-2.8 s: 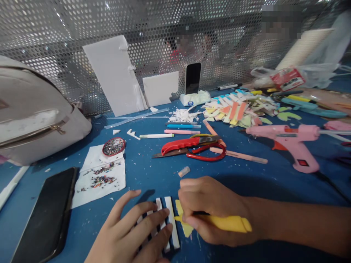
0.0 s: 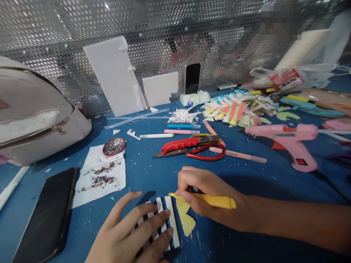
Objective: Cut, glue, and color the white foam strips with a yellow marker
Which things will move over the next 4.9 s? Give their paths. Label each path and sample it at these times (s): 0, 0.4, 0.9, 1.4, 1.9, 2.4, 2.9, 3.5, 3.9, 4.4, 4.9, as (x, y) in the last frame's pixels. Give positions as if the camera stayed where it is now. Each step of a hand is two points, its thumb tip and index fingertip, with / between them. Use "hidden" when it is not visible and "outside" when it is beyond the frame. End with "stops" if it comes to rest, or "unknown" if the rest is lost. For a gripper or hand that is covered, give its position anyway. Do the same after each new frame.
yellow marker: (204, 199) (206, 211) (209, 216) (212, 225) (212, 226) (220, 240) (213, 216) (201, 203) (211, 224) (207, 215) (209, 220)
left hand: (170, 255)/(172, 233) (169, 258)/(173, 233) (172, 255)/(175, 232) (166, 260)/(173, 234) (159, 241)/(165, 237) (159, 243)/(169, 240) (159, 245)/(172, 238) (160, 242)/(173, 237) (165, 250)/(173, 238) (163, 239)/(173, 237) (163, 243)/(173, 238)
right hand: (178, 194)/(188, 200) (183, 205)/(191, 212) (183, 210)/(195, 216) (185, 220)/(196, 225) (187, 223)/(197, 229) (194, 247)/(207, 245) (188, 216)/(193, 220) (177, 201)/(187, 205) (185, 224)/(194, 230) (181, 213)/(192, 217) (184, 217)/(192, 222)

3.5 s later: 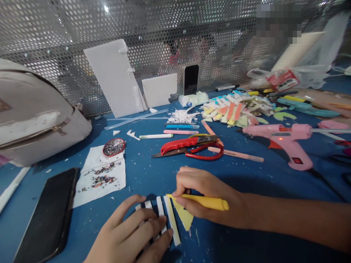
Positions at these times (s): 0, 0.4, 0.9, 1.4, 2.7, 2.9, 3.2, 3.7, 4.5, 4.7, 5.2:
yellow marker: (199, 201) (209, 221) (205, 212) (207, 217) (200, 204) (201, 209) (199, 206) (198, 200) (196, 200) stops
left hand: (159, 239)/(172, 234) (164, 246)/(172, 235) (162, 236)/(172, 235) (162, 240)/(172, 236) (161, 239)/(172, 234) (160, 240)/(172, 235) (163, 241)/(172, 235) (166, 256)/(172, 234) (163, 240)/(173, 235) (163, 246)/(172, 236) (165, 251)/(172, 235)
right hand: (175, 200)/(186, 203) (184, 221)/(192, 227) (180, 211)/(190, 215) (183, 215)/(191, 219) (177, 203)/(185, 206) (177, 208)/(185, 214) (176, 204)/(182, 208) (178, 205)/(176, 201) (177, 200)/(178, 206) stops

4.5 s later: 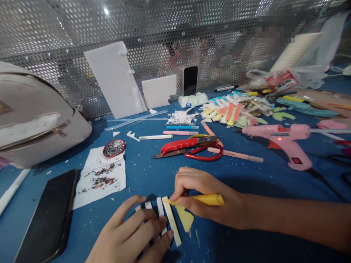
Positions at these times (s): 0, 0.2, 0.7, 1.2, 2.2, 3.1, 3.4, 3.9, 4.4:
yellow marker: (195, 200) (194, 198) (193, 198) (194, 197) (198, 203) (194, 194) (198, 199) (194, 191) (196, 200)
left hand: (163, 241)/(173, 236) (163, 247)/(172, 237) (165, 252)/(172, 236) (161, 239)/(172, 235) (167, 258)/(172, 235) (160, 238)/(171, 234) stops
right hand: (177, 201)/(178, 207) (176, 200)/(178, 207) (176, 199)/(178, 207) (175, 196)/(181, 206) (176, 200)/(188, 210) (176, 190)/(189, 204) (176, 188)/(188, 203) (178, 186)/(186, 200) (177, 192)/(188, 202)

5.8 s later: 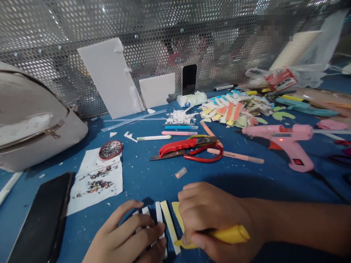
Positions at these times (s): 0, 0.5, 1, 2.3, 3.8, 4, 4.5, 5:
yellow marker: (213, 237) (213, 240) (217, 243) (209, 229) (215, 238) (208, 225) (216, 240) (215, 240)
left hand: (153, 240)/(164, 237) (153, 241)/(162, 239) (153, 242)/(163, 236) (153, 245)/(164, 241) (155, 241)/(164, 238) (155, 242)/(164, 240) (156, 245)/(163, 245) (157, 247)/(166, 245)
right hand: (190, 233)/(200, 243) (191, 241)/(201, 251) (198, 249)/(202, 258) (189, 223)/(195, 237) (192, 243)/(198, 245) (188, 229)/(195, 235) (199, 255)/(201, 251) (196, 250)/(202, 251)

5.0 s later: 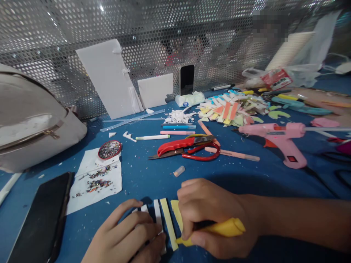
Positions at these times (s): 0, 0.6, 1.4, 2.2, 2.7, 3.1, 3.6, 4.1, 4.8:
yellow marker: (211, 233) (214, 218) (200, 182) (202, 227) (205, 240) (206, 252) outside (204, 251) (203, 233)
foam strip colored yellow: (169, 224) (168, 220) (171, 232) stops
left hand: (156, 242)/(165, 240) (157, 247)/(166, 234) (164, 243)/(154, 191) outside/(154, 194) (170, 262)/(152, 195) outside/(153, 194) outside/(152, 194) outside/(155, 196) outside/(155, 198)
right hand: (193, 243)/(198, 244) (203, 219)/(196, 226) (186, 179)/(176, 178) (179, 219)/(185, 231) (182, 230)/(189, 243) (182, 242)/(190, 252) (184, 258)/outside (181, 245)/(186, 256) (179, 222)/(188, 234)

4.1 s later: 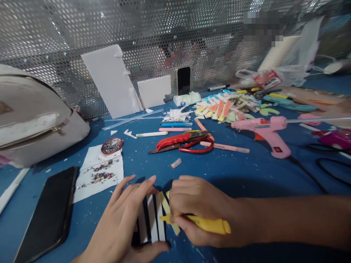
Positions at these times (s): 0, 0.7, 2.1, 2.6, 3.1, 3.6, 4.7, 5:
yellow marker: (196, 222) (195, 206) (201, 243) (201, 234) (199, 224) (197, 228) (199, 238) (198, 235)
left hand: (169, 238)/(154, 178) (169, 239)/(154, 180) (170, 244)/(155, 179) (170, 246)/(154, 180) (171, 246)/(155, 179) (170, 251)/(154, 178) (165, 251)/(154, 180) (160, 249)/(151, 183)
right hand: (177, 218)/(181, 227) (175, 199)/(182, 209) (176, 227)/(183, 236) (175, 225)/(183, 233) (176, 229)/(184, 237) stops

